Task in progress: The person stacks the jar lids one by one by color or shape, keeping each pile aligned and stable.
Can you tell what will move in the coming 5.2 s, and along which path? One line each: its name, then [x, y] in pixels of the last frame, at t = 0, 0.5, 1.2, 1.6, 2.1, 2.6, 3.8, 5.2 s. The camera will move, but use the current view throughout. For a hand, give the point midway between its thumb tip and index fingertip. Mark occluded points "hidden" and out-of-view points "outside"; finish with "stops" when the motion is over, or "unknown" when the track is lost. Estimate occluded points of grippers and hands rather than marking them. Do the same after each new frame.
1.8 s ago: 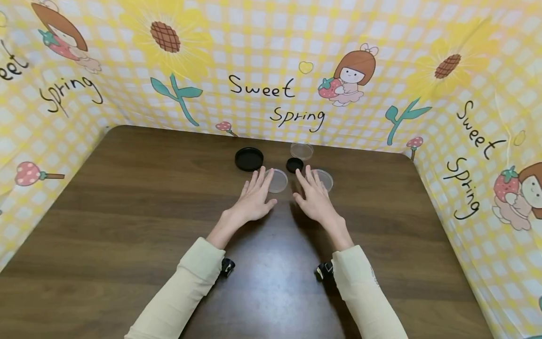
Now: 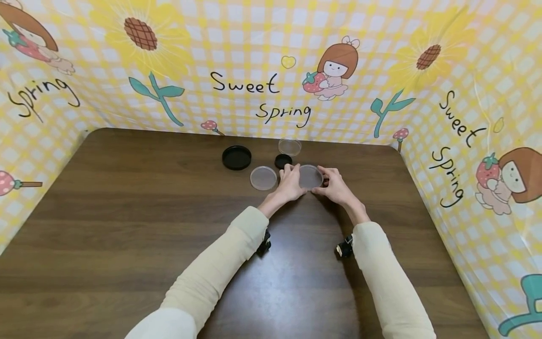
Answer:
large translucent lid: [310, 177] [309, 179] [308, 181] [304, 181] [291, 189] [279, 196] [261, 210] [261, 208]
left hand: [294, 176] [294, 177] [292, 179] [289, 180] [276, 188] [264, 197] [245, 210] [243, 208]
right hand: [306, 178] [305, 179] [304, 182] [302, 182] [289, 189] [278, 198] [263, 212] [264, 206]

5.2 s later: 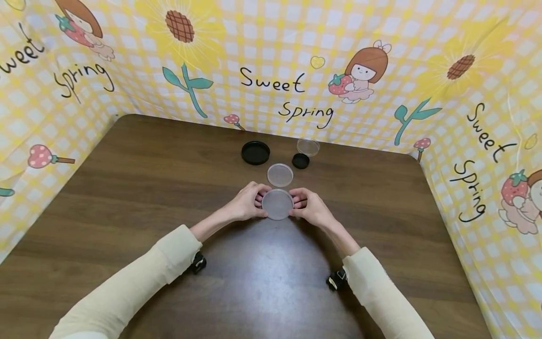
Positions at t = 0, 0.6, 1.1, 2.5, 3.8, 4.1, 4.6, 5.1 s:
medium translucent lid: [280, 175] [280, 175] [280, 175] [280, 175] [279, 175] [279, 174] [277, 181] [277, 190]
left hand: [260, 202] [258, 200] [251, 186] [267, 175] [266, 175] [265, 175] [263, 181] [262, 189]
right hand: [280, 202] [283, 200] [285, 187] [278, 176] [277, 176] [276, 175] [275, 181] [274, 188]

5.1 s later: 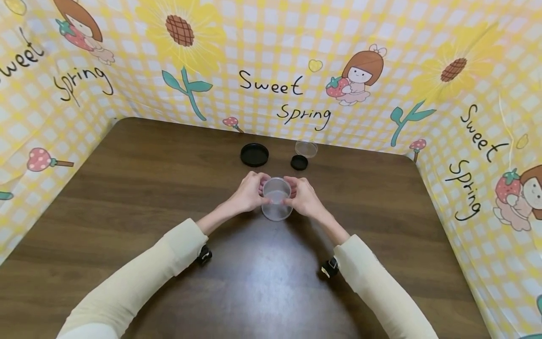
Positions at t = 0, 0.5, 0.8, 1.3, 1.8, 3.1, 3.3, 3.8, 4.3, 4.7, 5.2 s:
medium translucent lid: [276, 191] [276, 197] [276, 200] [276, 201] stops
left hand: [262, 190] [262, 198] stops
right hand: [274, 189] [274, 196] [274, 199] [274, 201] [275, 201] [273, 202] [273, 203] [273, 202] stops

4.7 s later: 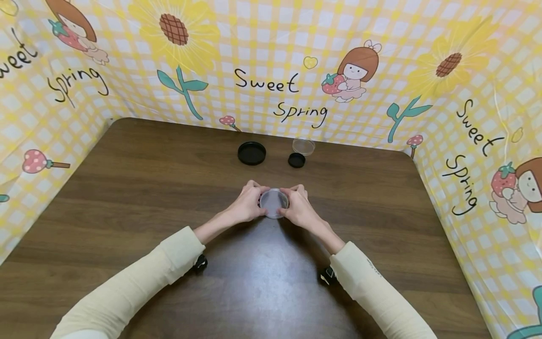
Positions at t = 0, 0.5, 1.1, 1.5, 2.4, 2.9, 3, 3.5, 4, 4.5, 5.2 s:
left hand: [261, 200] [260, 198] [264, 188] [268, 177] [281, 154] [285, 144] stops
right hand: [270, 200] [272, 196] [276, 191] [283, 183] [300, 163] [305, 150] [304, 149] [301, 146] stops

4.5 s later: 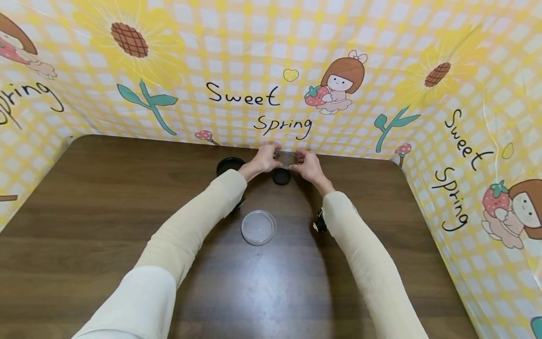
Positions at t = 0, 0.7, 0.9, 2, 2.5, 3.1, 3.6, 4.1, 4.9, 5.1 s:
clear plastic lid: [286, 159] [285, 159] [285, 158] [273, 161] [270, 171] [264, 180] [260, 189] [258, 197] [256, 217] [256, 221]
left hand: [273, 156] [271, 154] [272, 153] [260, 160] [255, 171] [249, 180] [243, 188] [241, 196] [239, 216] [238, 221]
right hand: [283, 158] [282, 157] [282, 155] [271, 161] [268, 172] [262, 180] [258, 188] [256, 196] [254, 216] [254, 220]

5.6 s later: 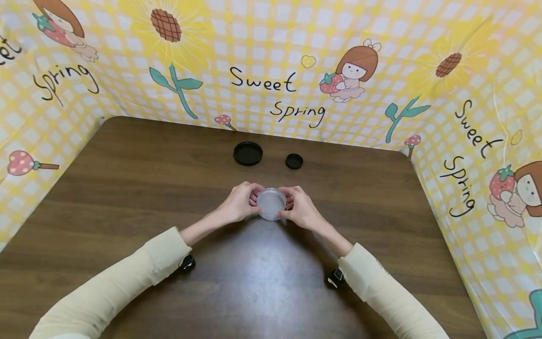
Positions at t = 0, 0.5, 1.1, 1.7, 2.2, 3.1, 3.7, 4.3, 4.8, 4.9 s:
left hand: [254, 201] [255, 200] [254, 200] [254, 201] [254, 202] [238, 181] [231, 158] [232, 151] stops
right hand: [269, 202] [269, 201] [268, 198] [267, 198] [268, 194] [267, 177] [256, 164] [248, 154] stops

